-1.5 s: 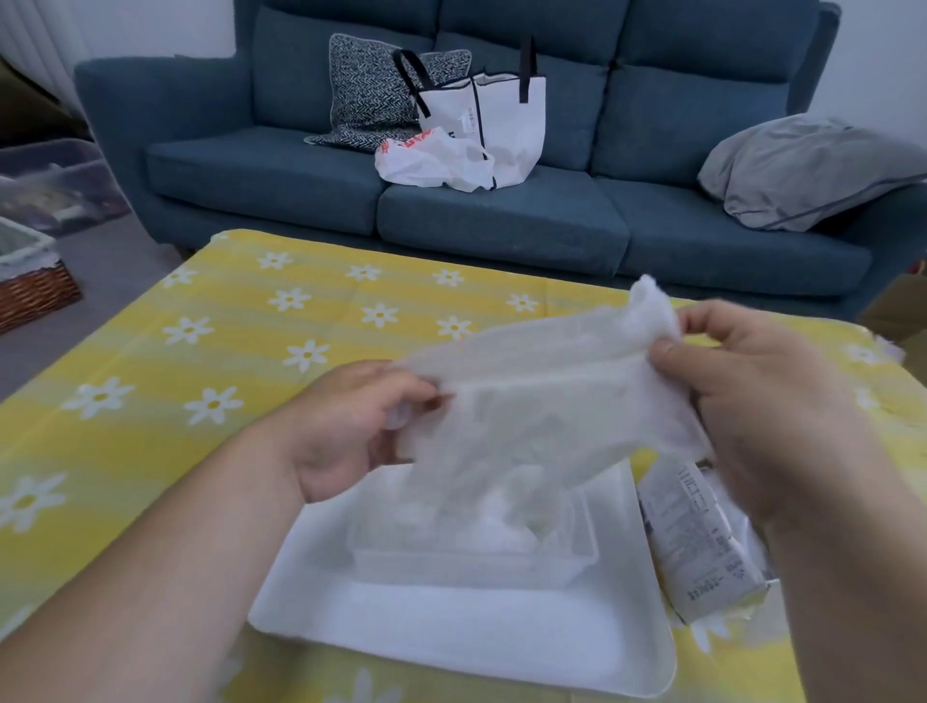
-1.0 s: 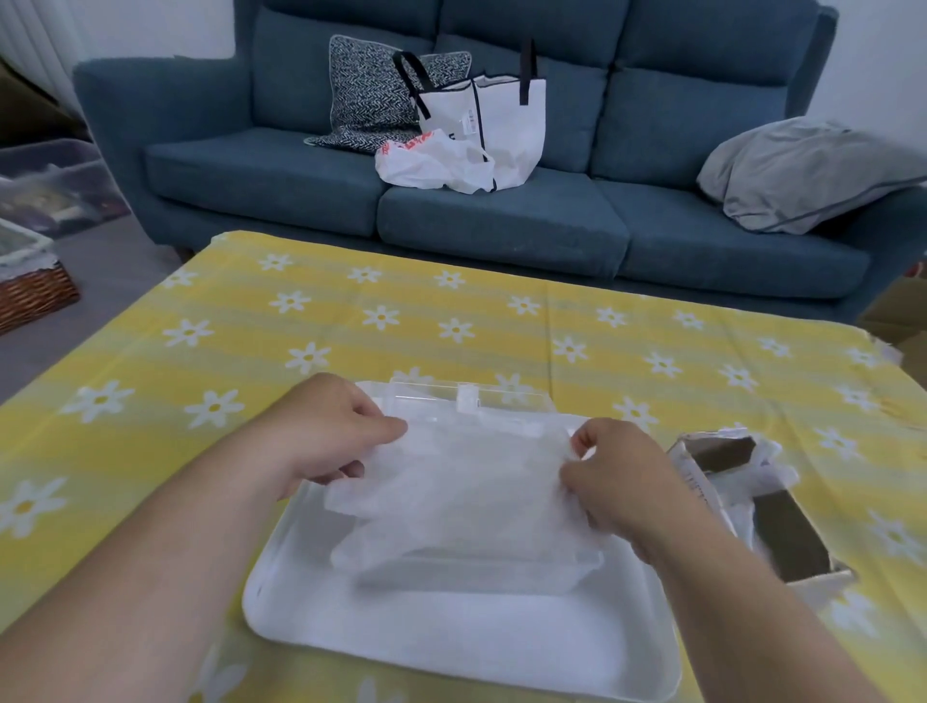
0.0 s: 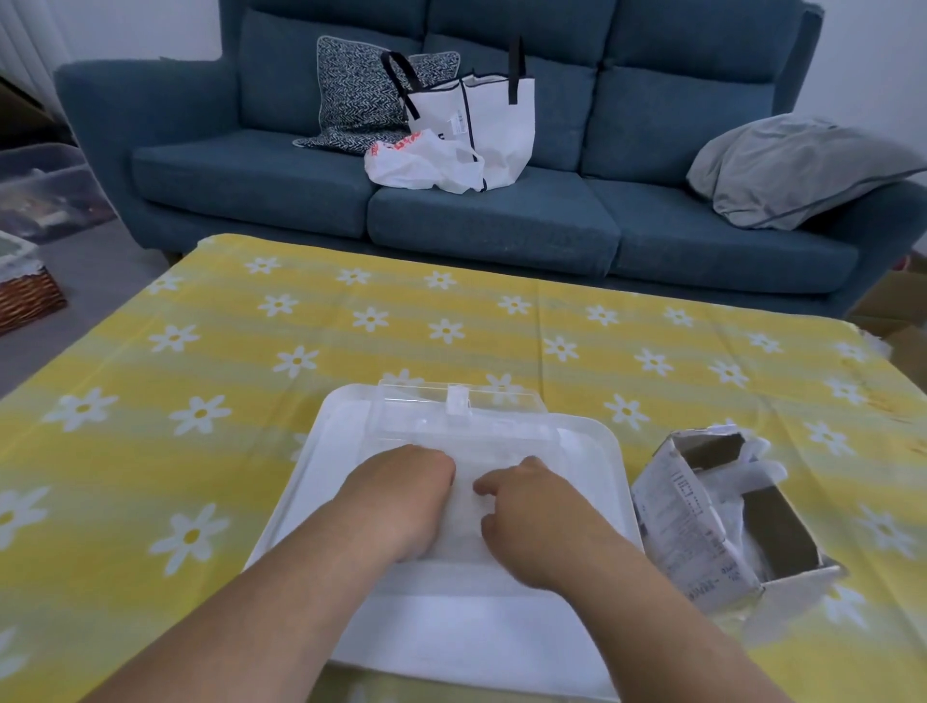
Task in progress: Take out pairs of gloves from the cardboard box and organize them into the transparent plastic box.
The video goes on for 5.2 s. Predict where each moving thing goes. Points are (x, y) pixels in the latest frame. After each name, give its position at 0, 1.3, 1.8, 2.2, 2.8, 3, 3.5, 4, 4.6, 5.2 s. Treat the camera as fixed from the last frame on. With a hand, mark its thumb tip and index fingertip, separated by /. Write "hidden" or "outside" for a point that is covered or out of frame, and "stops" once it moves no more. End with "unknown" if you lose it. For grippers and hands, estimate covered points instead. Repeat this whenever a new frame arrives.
pair of translucent white gloves: (463, 510) (496, 500) stops
translucent white glove: hidden (746, 503) (730, 492) (696, 463) (863, 408) (808, 381) (733, 424) (655, 448) (613, 450) (572, 479)
translucent white glove: hidden hidden hidden (747, 517) (741, 488) (756, 523) (745, 556) stops
left hand: (412, 504)/(436, 496) (582, 447)/(585, 445) (693, 500)/(725, 471) (644, 454)/(674, 441) (682, 496)/(662, 443) (688, 520)/(708, 494) (673, 396)/(663, 431) (609, 371)/(635, 322) (572, 350)/(560, 304) (597, 456)/(597, 435)
right hand: (501, 505)/(478, 490) (779, 448)/(736, 433) (723, 432)/(705, 396) (694, 489)/(680, 466) (890, 394)/(902, 465) (864, 373)/(806, 376) (725, 471)/(704, 424) (766, 386)/(639, 379) (655, 372)/(623, 369) (656, 393)/(625, 383)

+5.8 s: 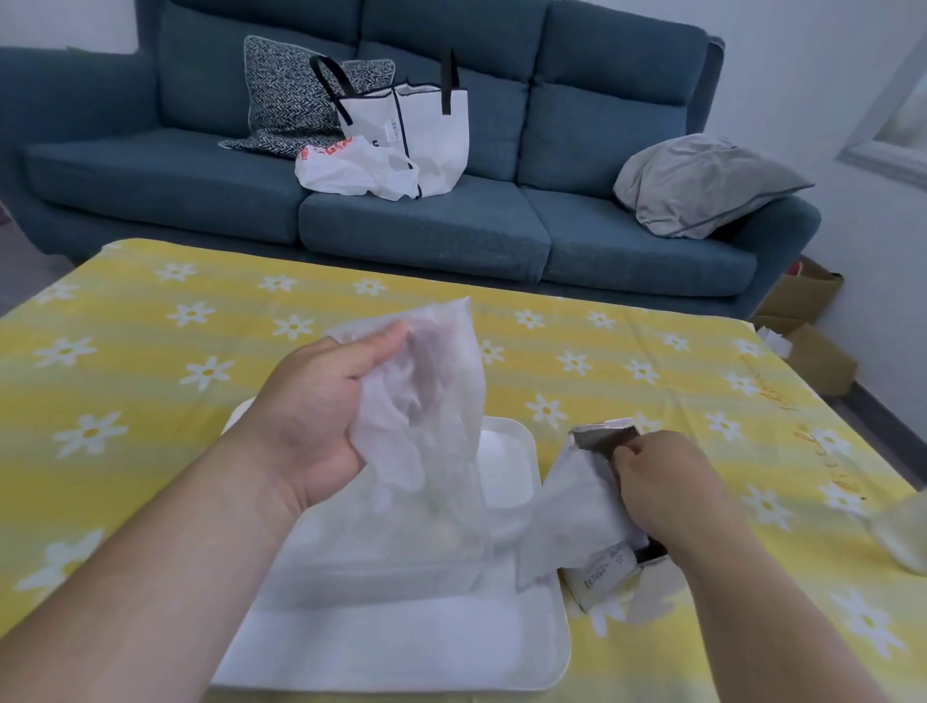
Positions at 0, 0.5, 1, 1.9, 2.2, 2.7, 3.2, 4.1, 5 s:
translucent white glove: (423, 420) (430, 420) (443, 417) (412, 454) (396, 458) (396, 470) (427, 410) (463, 483) (459, 510)
translucent white glove: (572, 515) (565, 518) (532, 471) (477, 487) (449, 477) (466, 475) (521, 435) (476, 487) (468, 511)
left hand: (403, 335)/(429, 333) (409, 342)/(440, 339) (459, 339)/(448, 370) (474, 437)/(488, 440) (455, 414)/(479, 401) (442, 405)/(470, 384) (417, 337)/(446, 339) (479, 400)/(512, 412) (488, 439)/(476, 467)
right hand: (629, 457)/(625, 484) (601, 471)/(600, 489) (531, 421)/(524, 383) (520, 422)/(525, 383) (520, 442)/(515, 429) (529, 407)/(494, 409) (570, 342)/(520, 360) (491, 419)/(483, 381) (487, 436)/(463, 372)

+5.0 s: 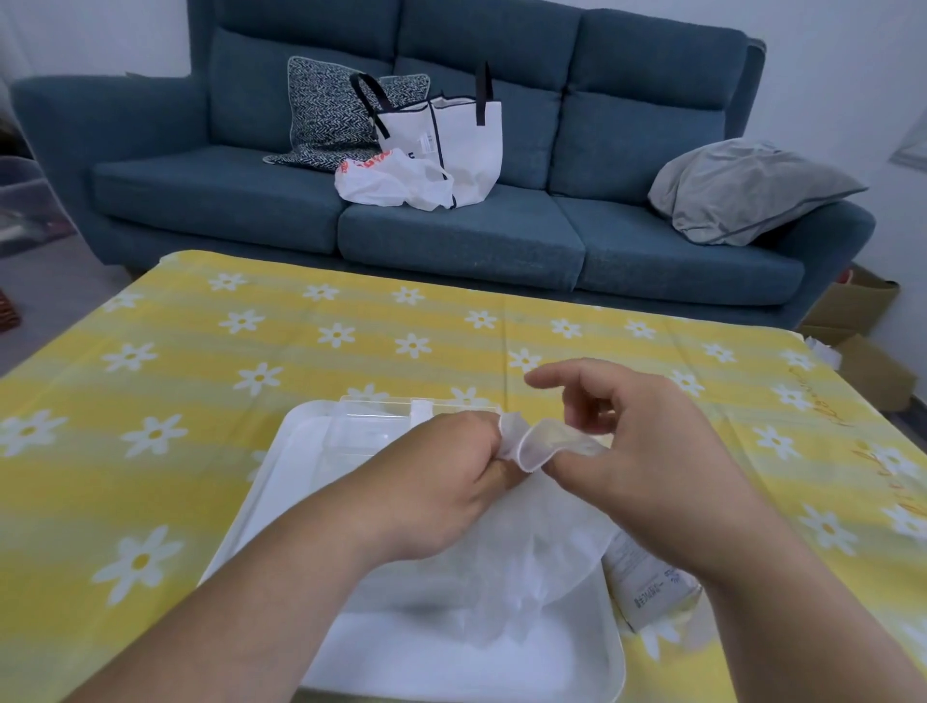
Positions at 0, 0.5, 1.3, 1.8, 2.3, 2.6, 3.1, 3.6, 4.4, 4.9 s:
translucent white glove: (519, 522) (527, 509) (404, 510) (420, 524) (429, 520) hidden hidden hidden hidden hidden
translucent white glove: (543, 525) (519, 516) (394, 510) (409, 525) (429, 521) (438, 544) stops
translucent white glove: hidden hidden hidden hidden hidden hidden hidden (698, 513) (638, 460) (545, 468)
left hand: (547, 451)/(532, 479) (533, 500)/(538, 484) (362, 458)/(338, 410) (365, 515)/(395, 500) (390, 533)/(413, 488) (456, 468)/(440, 481) (562, 475)/(561, 493) (569, 477)/(568, 495) (609, 414)/(606, 428) (572, 386)/(573, 391)
right hand: (546, 448)/(523, 384) (549, 389)/(538, 385) (510, 463)/(515, 450) (442, 533)/(429, 502) (468, 484)/(451, 477) (636, 445)/(672, 504) (660, 474)/(693, 513) (730, 483)/(718, 489) (655, 446)/(657, 453) (607, 448)/(548, 386)

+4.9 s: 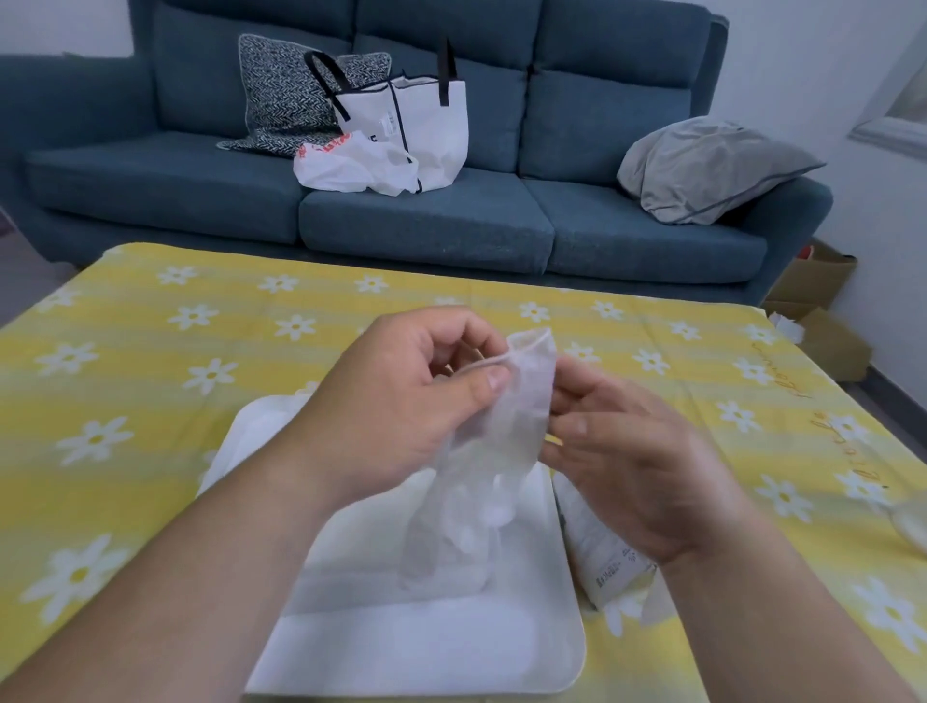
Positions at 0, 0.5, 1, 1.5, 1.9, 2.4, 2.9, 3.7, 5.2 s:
translucent white glove: (485, 457) (496, 453) (478, 492) (442, 434) (442, 425) (444, 439) (445, 444) (460, 441) (427, 436)
translucent white glove: hidden hidden hidden hidden (618, 475) (643, 476) (649, 486) (651, 450) (548, 433)
left hand: (511, 370)/(512, 374) (424, 377)/(424, 307) (503, 411)/(522, 417) (432, 356)/(468, 357) (424, 349)/(481, 343) (433, 358)/(485, 360) (429, 357)/(478, 361) (448, 368)/(494, 366) (418, 354)/(459, 354)
right hand: (551, 433)/(493, 371) (519, 399)/(487, 397) (527, 403)/(483, 380) (636, 453)/(611, 468) (628, 475)/(629, 497) (661, 452)/(649, 460) (701, 454)/(653, 438) (680, 375)/(689, 394) (577, 382)/(539, 375)

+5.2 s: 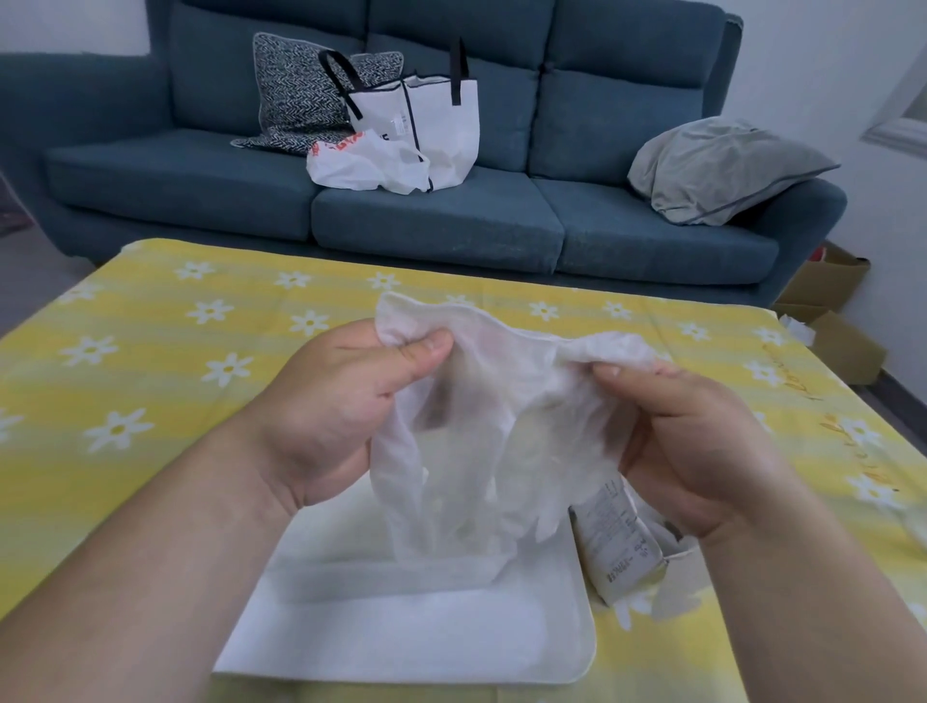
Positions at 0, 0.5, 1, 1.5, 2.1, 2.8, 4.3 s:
translucent white glove: (449, 428) (446, 422) (416, 423) (425, 426) (458, 476) (467, 449) (400, 506)
translucent white glove: (565, 428) (571, 445) (603, 404) (604, 416) (508, 473) (470, 452) (392, 508)
left hand: (442, 348)/(479, 349) (446, 330)/(485, 337) (401, 337)/(438, 343) (404, 329)/(428, 328) (498, 360)/(511, 384) (505, 450)/(514, 371) (334, 522)/(373, 491)
right hand: (595, 378)/(556, 371) (641, 361)/(596, 356) (639, 343)/(599, 331) (616, 340)/(579, 339) (515, 413)/(453, 391) (512, 368)/(504, 392) (442, 507)/(424, 483)

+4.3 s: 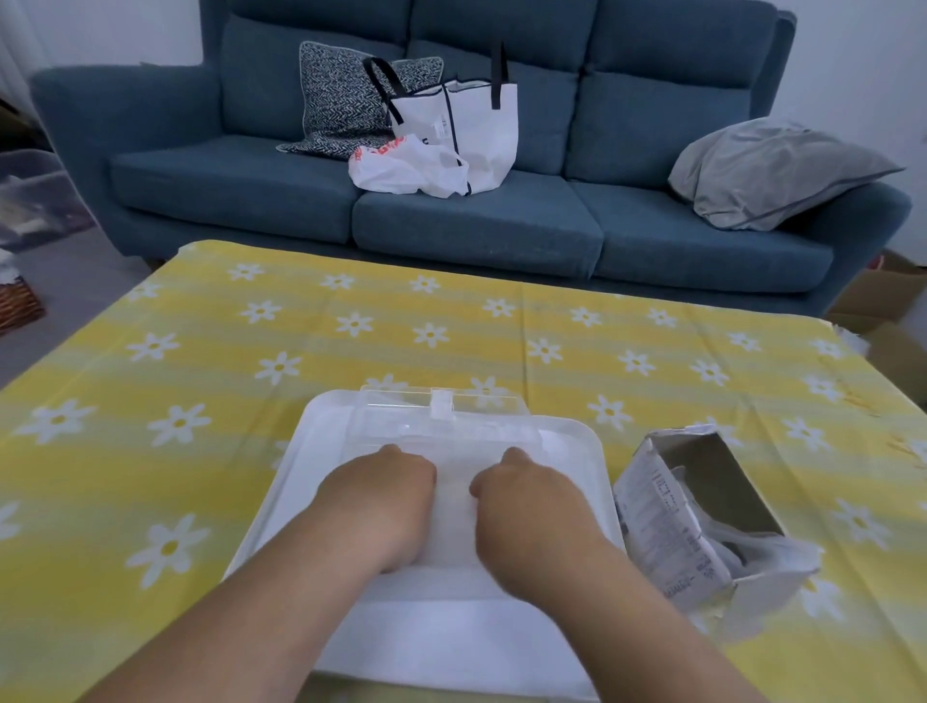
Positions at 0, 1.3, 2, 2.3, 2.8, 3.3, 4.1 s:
translucent white glove: (456, 515) (531, 535) stops
translucent white glove: hidden (684, 488) (667, 418) (630, 476) (645, 437) (534, 416) (519, 434)
left hand: (389, 523)/(424, 494) (516, 466)/(487, 449) (649, 420)/(624, 396) (583, 336)/(570, 404) (593, 402)/(598, 422) (514, 374)/(547, 332) (488, 327)/(487, 346)
right hand: (496, 514)/(475, 488) (712, 516)/(709, 533) (733, 370)/(689, 394) (705, 381)/(653, 368) (710, 348)/(668, 350) (600, 419)/(603, 375) (560, 362)/(509, 365)

